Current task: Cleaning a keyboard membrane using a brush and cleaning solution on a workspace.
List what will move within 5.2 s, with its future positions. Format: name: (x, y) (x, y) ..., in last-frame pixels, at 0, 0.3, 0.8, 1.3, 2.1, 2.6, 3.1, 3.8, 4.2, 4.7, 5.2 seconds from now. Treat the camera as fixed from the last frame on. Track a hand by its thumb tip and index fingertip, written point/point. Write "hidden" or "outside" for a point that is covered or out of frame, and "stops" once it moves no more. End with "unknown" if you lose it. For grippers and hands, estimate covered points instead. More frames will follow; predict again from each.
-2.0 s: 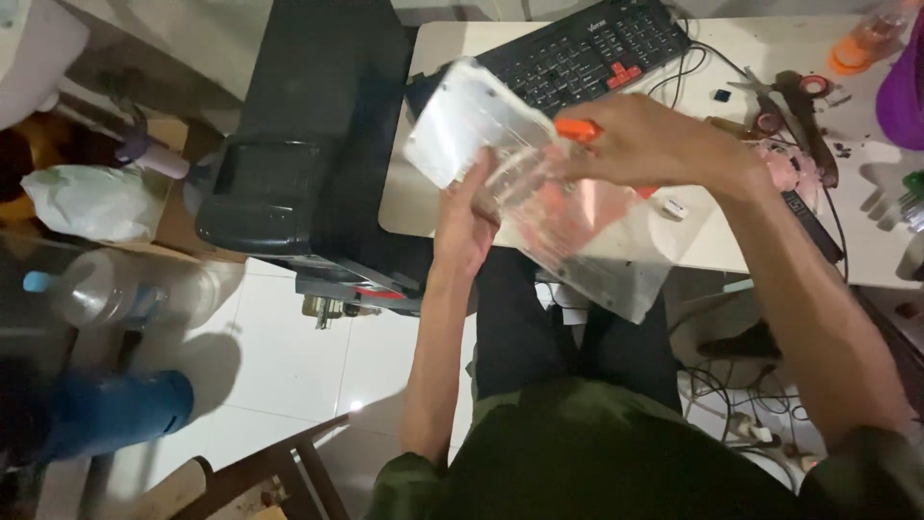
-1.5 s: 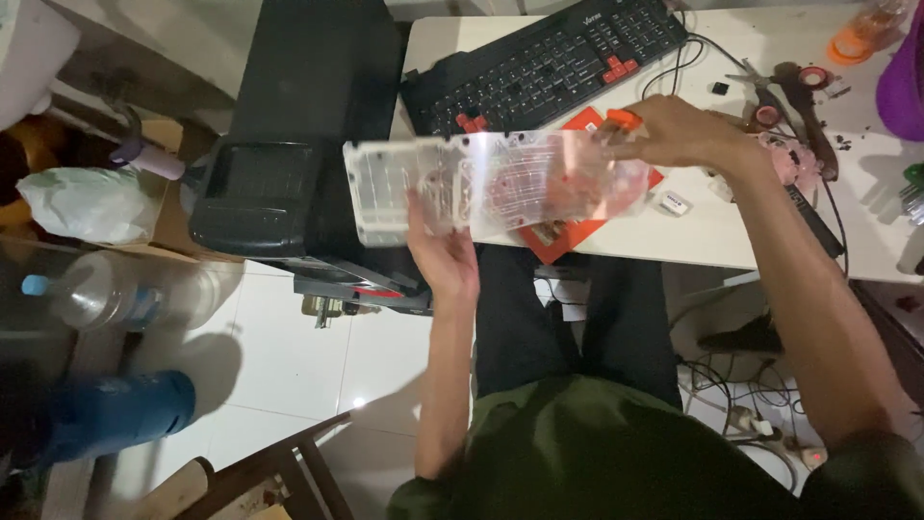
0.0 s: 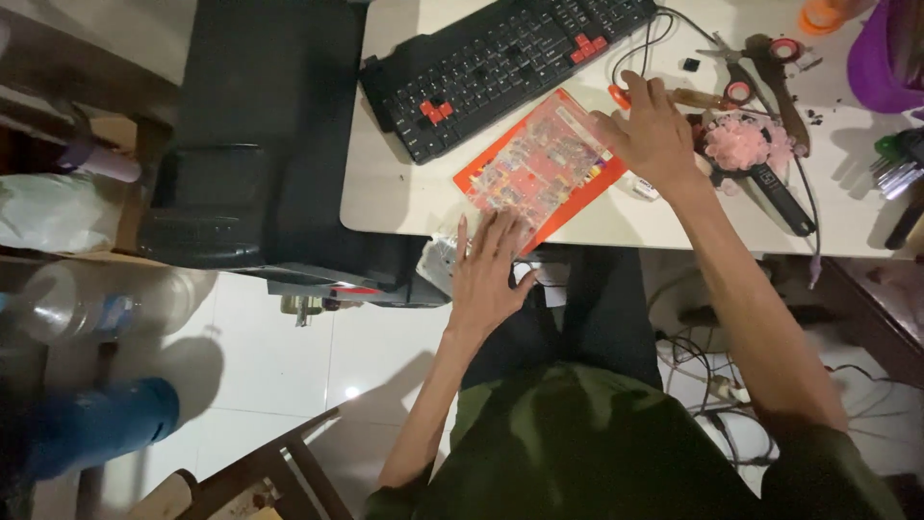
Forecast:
paintbrush with orange-tipped handle: (625, 101) (629, 117) (652, 144) stops
small white eraser: (644, 188) (644, 188) (643, 181) (551, 203) (571, 160) (570, 162) (577, 167) (563, 180) (573, 170) (587, 166) (597, 161)
left hand: (534, 272)/(521, 218) (528, 266)/(520, 218) (533, 257)/(531, 219) (526, 254)/(531, 220) (516, 243)/(527, 226) (512, 241)/(526, 224) (518, 240)/(527, 226) (522, 237)/(525, 216) (515, 244)/(528, 211) (534, 238)/(540, 212) (542, 244)/(551, 209)
right hand: (593, 123)/(626, 76) (633, 127)/(632, 91) (628, 180)/(638, 168) (548, 210)/(544, 199) (566, 172)/(568, 147) (565, 174)/(566, 148) (571, 176)/(568, 152) (557, 186)/(558, 171) (570, 180)/(568, 156) (582, 175)/(585, 154) (592, 174)/(596, 148)

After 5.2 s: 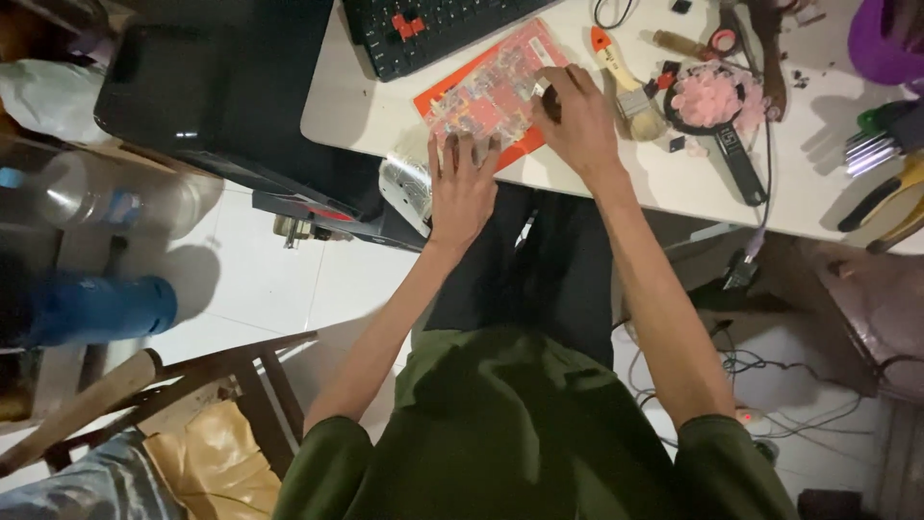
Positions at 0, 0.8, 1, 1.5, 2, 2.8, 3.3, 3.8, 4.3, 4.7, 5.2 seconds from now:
transparent keyboard membrane sheet: (474, 118) (450, 121) (453, 123) (460, 124) (468, 120) (471, 121) (466, 116) (473, 108) (474, 114) (469, 115) (481, 104)
small white eraser: (540, 87) (519, 85) (522, 86) (531, 79) (535, 84) (536, 82) (534, 79) (542, 71) (552, 70) (539, 74) (553, 62)
left hand: (483, 174)/(492, 136) (465, 157)/(471, 129) (468, 161)/(472, 132) (471, 169)/(479, 134) (475, 170)/(485, 136) (477, 180)/(493, 141) (480, 174)/(491, 134) (485, 167)/(496, 132) (483, 165)/(495, 134) (485, 169)/(493, 141) (485, 163)/(498, 133)
right hand: (538, 103)/(541, 74) (520, 103)/(520, 75) (522, 102)/(522, 77) (530, 96)/(532, 73) (532, 98)/(535, 74) (535, 97)/(539, 74) (532, 93)/(535, 69) (536, 89)/(546, 69) (541, 83)/(547, 71) (534, 90)/(543, 72) (545, 72)/(551, 58)

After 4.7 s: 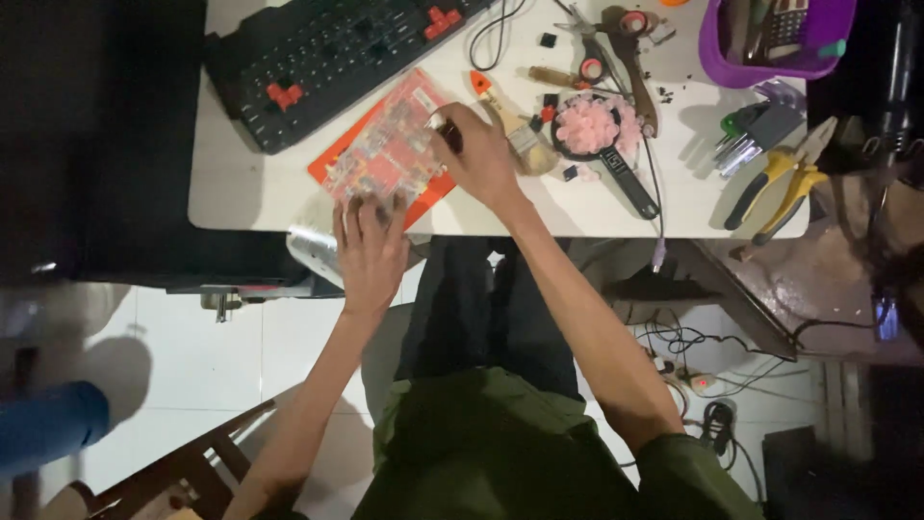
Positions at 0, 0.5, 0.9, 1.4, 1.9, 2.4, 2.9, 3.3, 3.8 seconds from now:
transparent keyboard membrane sheet: (370, 173) (379, 162) (369, 166) (370, 171) (367, 169) (366, 180) (353, 185) (340, 200) (339, 189)
small white eraser: (436, 121) (447, 110) (443, 115) (440, 119) (440, 120) (436, 131) (424, 127) (414, 138) (403, 135)
left hand: (398, 225)/(401, 197) (396, 219)/(404, 189) (393, 221)/(398, 193) (396, 224)/(398, 196) (394, 223)/(396, 191) (380, 223)/(390, 203) (369, 233)/(372, 197) (360, 237)/(357, 211) (360, 240)/(361, 209)
right hand: (433, 138)/(440, 117) (440, 122)/(444, 105) (439, 130)/(442, 111) (435, 132)/(440, 115) (433, 136)/(442, 118) (429, 144)/(437, 125) (423, 143)/(428, 130) (411, 155)/(418, 142) (395, 142)/(406, 130)

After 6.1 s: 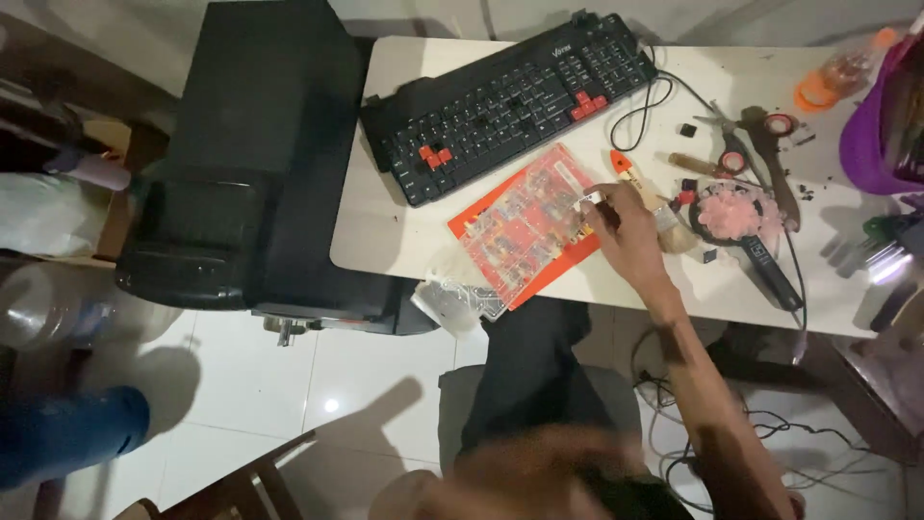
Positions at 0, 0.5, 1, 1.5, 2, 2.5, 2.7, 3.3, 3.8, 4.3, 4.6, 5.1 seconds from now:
transparent keyboard membrane sheet: (507, 240) (505, 197) (508, 199) stops
small white eraser: (589, 201) (589, 163) (566, 185) (572, 190) (567, 197) (570, 196) (605, 157) (574, 194) (563, 207) (612, 171) (559, 214) (562, 204)
left hand: (599, 490)/(598, 426) (561, 274)/(545, 215) (538, 254)/(544, 212) (527, 249)/(536, 211) (531, 247)/(540, 209) (528, 246)/(537, 213) (523, 244)/(535, 213) (526, 240)/(535, 217) (528, 244)/(532, 217) (529, 249)/(531, 220) (529, 245)/(540, 224) (533, 250)/(538, 228)
right hand: (583, 205)/(592, 192) (587, 172)/(585, 150) (558, 201)/(568, 179) (572, 204)/(575, 190) (571, 204)/(570, 186) (571, 203)/(570, 184) (602, 171)/(605, 154) (567, 203)/(571, 186) (566, 213)/(564, 194) (606, 182)/(607, 165) (557, 216)/(560, 201) (564, 209)/(564, 193)

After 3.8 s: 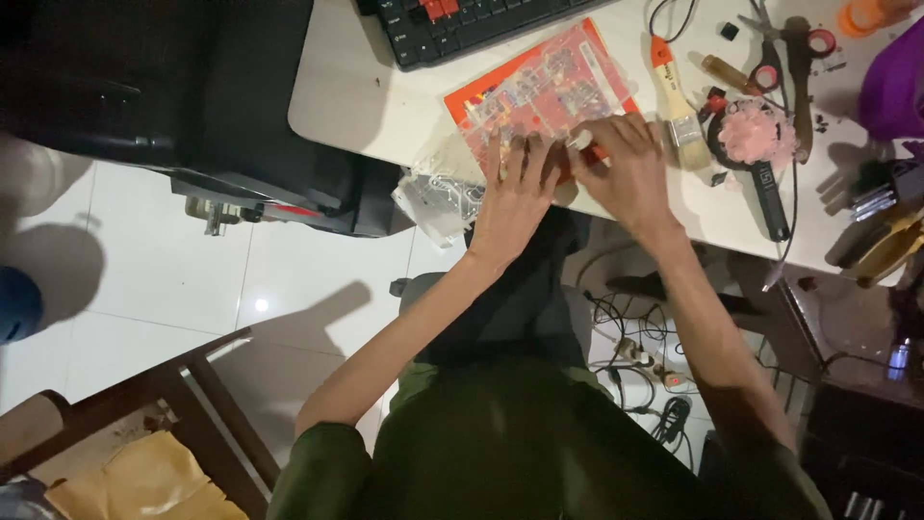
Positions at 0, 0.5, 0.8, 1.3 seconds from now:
small white eraser: (580, 140) (643, 105) (574, 148) (581, 137)
right hand: (582, 148)/(585, 125) (633, 117)/(640, 96) (571, 150)/(579, 133) (581, 143)/(586, 123)

